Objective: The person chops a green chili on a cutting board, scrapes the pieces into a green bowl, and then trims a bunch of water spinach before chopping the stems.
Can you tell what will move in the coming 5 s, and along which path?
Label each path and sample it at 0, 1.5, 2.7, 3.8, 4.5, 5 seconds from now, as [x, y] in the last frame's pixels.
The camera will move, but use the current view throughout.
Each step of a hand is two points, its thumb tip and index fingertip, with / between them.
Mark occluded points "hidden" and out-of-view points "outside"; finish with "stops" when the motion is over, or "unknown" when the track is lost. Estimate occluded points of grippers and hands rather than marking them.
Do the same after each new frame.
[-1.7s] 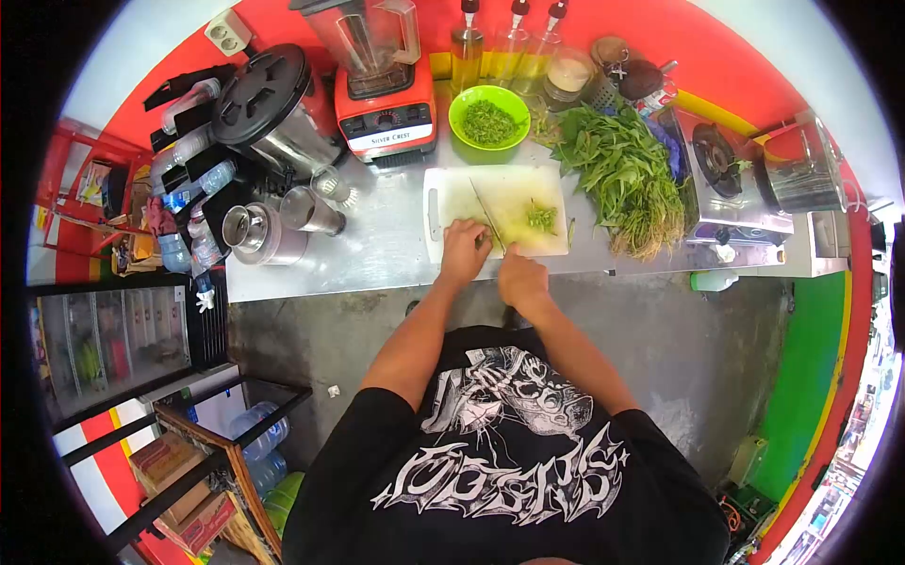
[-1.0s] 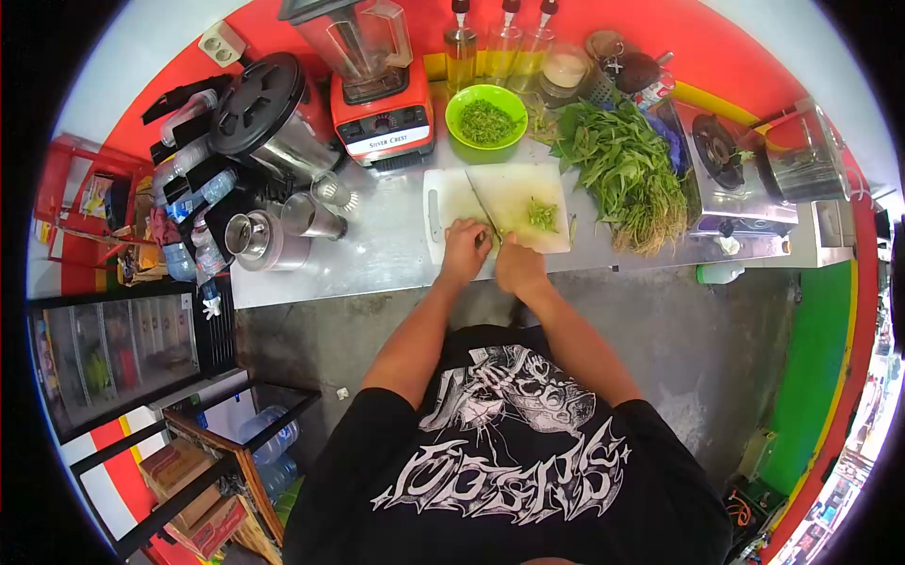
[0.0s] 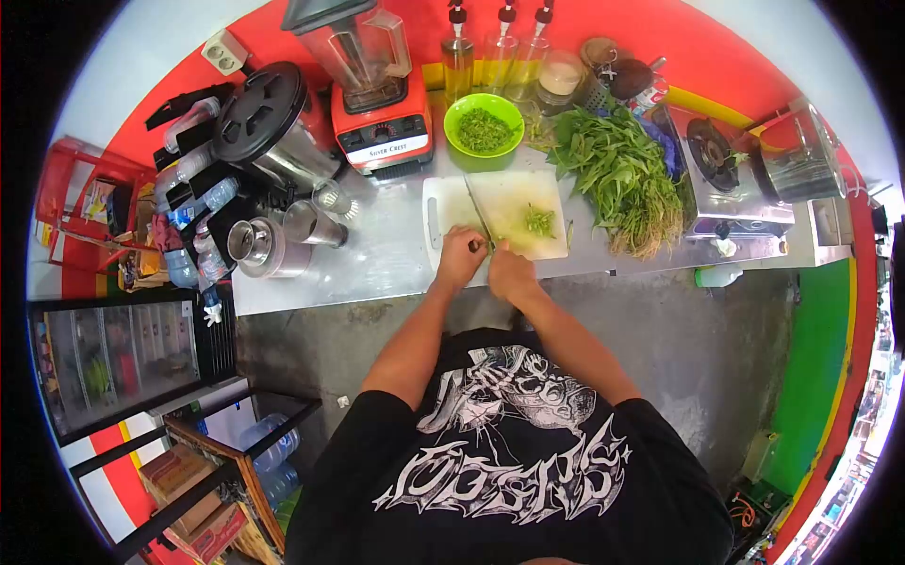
kitchen knife: [482, 219] [537, 219] [601, 234] [517, 229] [525, 239] [517, 226]
green chili: [570, 230] [570, 230] [563, 241] [469, 237] [492, 233] [487, 238]
left hand: [483, 244]/[482, 242] [432, 236]/[409, 207] [560, 245]/[570, 234] [466, 231]/[466, 229] [493, 231]/[491, 220] [483, 241]/[488, 233]
right hand: [500, 267]/[509, 250] [545, 253]/[554, 248] [610, 266]/[615, 266] [531, 259]/[536, 255] [541, 271]/[545, 264] [530, 258]/[539, 255]

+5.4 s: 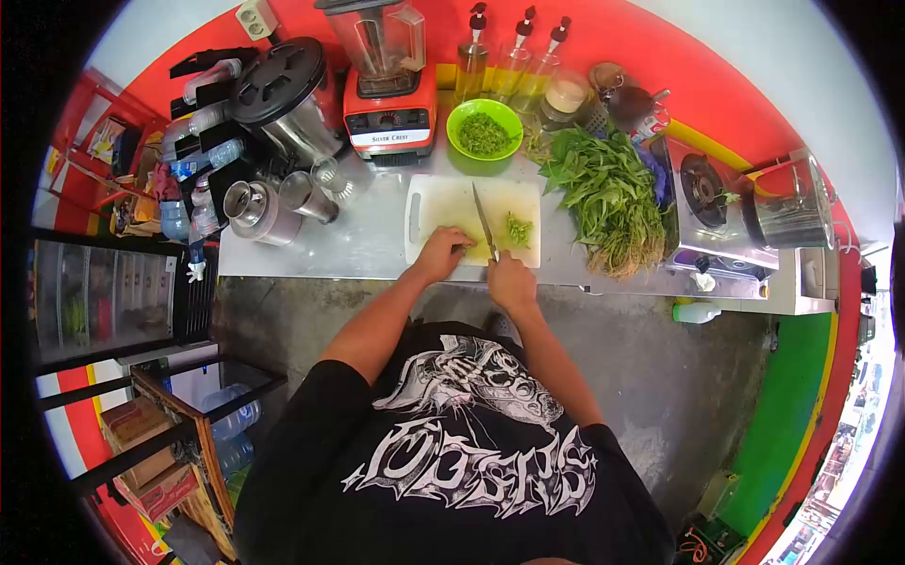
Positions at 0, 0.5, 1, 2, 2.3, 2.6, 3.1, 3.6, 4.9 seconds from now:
kitchen knife: [486, 229] [479, 226] [479, 220] [477, 229] [474, 220] [471, 224] [469, 221] [470, 225] [466, 229]
right hand: [491, 258]/[503, 258] [486, 261]/[496, 262] [490, 262]/[500, 255] [486, 280]/[497, 266] [484, 268]/[496, 255] [478, 273]/[488, 261] [478, 266]/[488, 253] [481, 273]/[490, 254] [476, 279]/[485, 262]

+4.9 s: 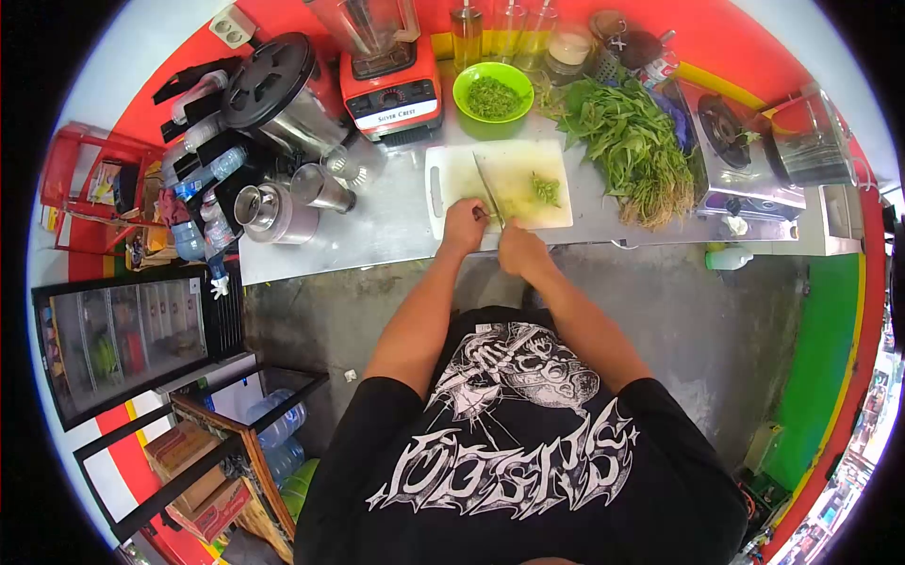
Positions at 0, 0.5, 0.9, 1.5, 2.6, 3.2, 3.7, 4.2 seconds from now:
kitchen knife: [491, 195] [490, 197] [487, 196] [484, 191] [482, 197] [494, 194] [500, 198] [529, 198]
green chili: [489, 215] [489, 216] [488, 216] [485, 217] [482, 220] [466, 226] hidden hidden
left hand: [484, 216]/[484, 209] [486, 215]/[484, 210] [486, 217]/[485, 211] [486, 217]/[484, 211] [480, 221]/[477, 214] [465, 231]/[468, 217] [433, 207]/[420, 196] [434, 197]/[420, 197]
right hand: [509, 245]/[516, 227] [507, 241]/[514, 234] [503, 241]/[511, 230] [501, 235]/[509, 222] [499, 238]/[507, 229] [504, 234]/[513, 226] [506, 238]/[520, 227] [545, 235]/[554, 227]

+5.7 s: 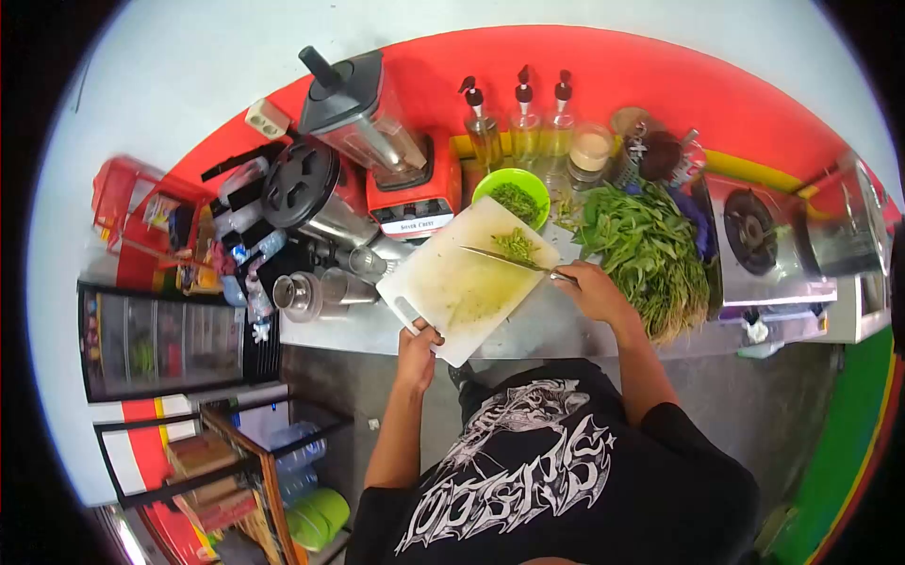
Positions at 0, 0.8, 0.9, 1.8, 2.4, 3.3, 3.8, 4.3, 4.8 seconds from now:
kitchen knife: [518, 263] [514, 235] [512, 225] [511, 221] [510, 265] [526, 239] [528, 200] [512, 201] [541, 222]
white cutting board: [468, 280] [475, 281] [479, 278] [487, 282] [482, 288] [489, 287] [500, 295] [520, 286] [499, 269]
pile of chopped green chili: [515, 246] [505, 231] [504, 220] hidden hidden hidden hidden hidden hidden
left hand: [438, 334]/[443, 321] [470, 346]/[474, 328] [474, 340]/[478, 323] [479, 346]/[481, 326] [473, 353]/[475, 337] [484, 346]/[488, 328] [476, 354]/[485, 339] [496, 340]/[498, 338] [471, 318]/[474, 307]
right hand: [558, 279]/[558, 269] [557, 229]/[550, 220] [555, 223]/[549, 214] [555, 225]/[551, 216] [553, 259]/[549, 244] [558, 251]/[559, 246] [557, 213]/[553, 228] [534, 211]/[537, 234] [573, 238]/[577, 257]

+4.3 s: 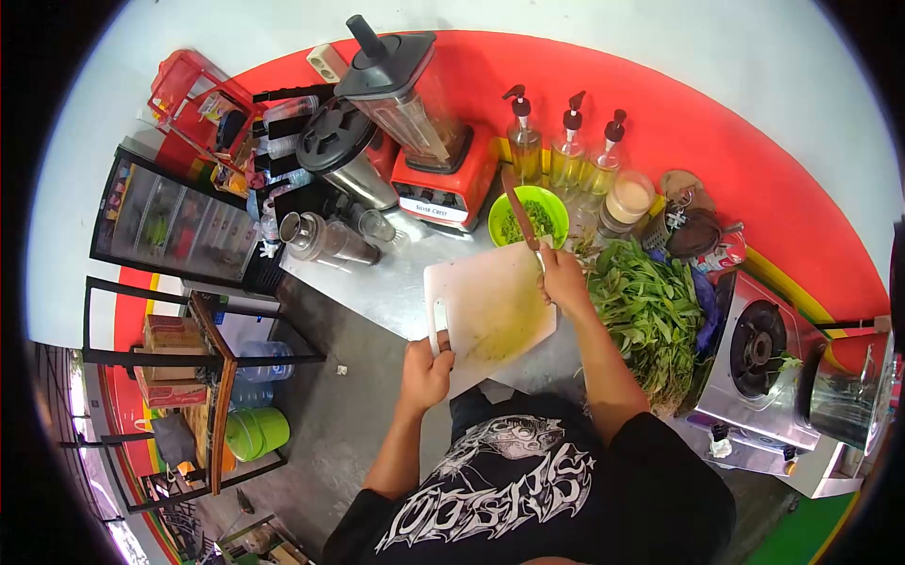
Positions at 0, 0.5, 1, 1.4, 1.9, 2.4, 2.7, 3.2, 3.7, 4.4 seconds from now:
kitchen knife: [525, 223] [545, 254] [546, 235] [532, 219] [566, 272] [549, 275] [571, 268] [582, 295] [613, 367] [532, 350]
white cutting board: [489, 311] [478, 286] [475, 301] [482, 310] [490, 305] [474, 296] [462, 302] [461, 298] [506, 313] [492, 318]
left hand: [446, 350]/[449, 350] [431, 321]/[440, 311] [428, 340]/[440, 328] [434, 351]/[447, 340] [443, 340]/[456, 323] [426, 332]/[436, 323] [415, 340]/[425, 325] [407, 335]/[418, 322] [442, 324]/[463, 315] [433, 307]/[451, 298]
right hand: [541, 241]/[537, 264] [569, 283]/[568, 303] [566, 276]/[572, 255] [561, 273]/[558, 244] [595, 325]/[592, 297] [596, 311]/[590, 288] [605, 294]/[596, 272] [603, 323]/[602, 299] [616, 398]/[628, 380] [511, 389]/[531, 373]

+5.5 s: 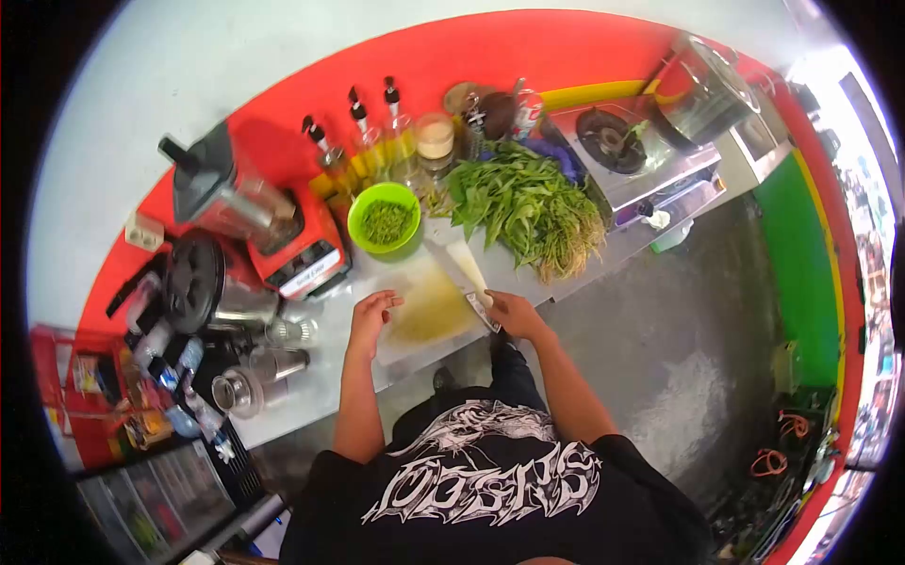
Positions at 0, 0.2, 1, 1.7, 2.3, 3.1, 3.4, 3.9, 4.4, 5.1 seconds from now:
water spinach sprig: hidden hidden hidden hidden hidden hidden hidden hidden [584, 210] [611, 189]
left hand: [385, 298]/[396, 291] [410, 269]/[420, 264] [548, 232]/[543, 227] [560, 235]/[546, 228] [559, 207]/[541, 198] [561, 214]/[553, 210] [571, 224]/[560, 227] [569, 219]/[561, 220] [586, 216]/[579, 211] [561, 209]/[559, 205]
right hand: [489, 309]/[488, 289] [523, 285]/[523, 271] [580, 229]/[580, 217] [570, 238]/[576, 215] [569, 239]/[576, 216] [580, 230]/[582, 221] [577, 228]/[583, 221] [575, 230]/[579, 226] [587, 206]/[580, 212] [613, 194]/[607, 195]

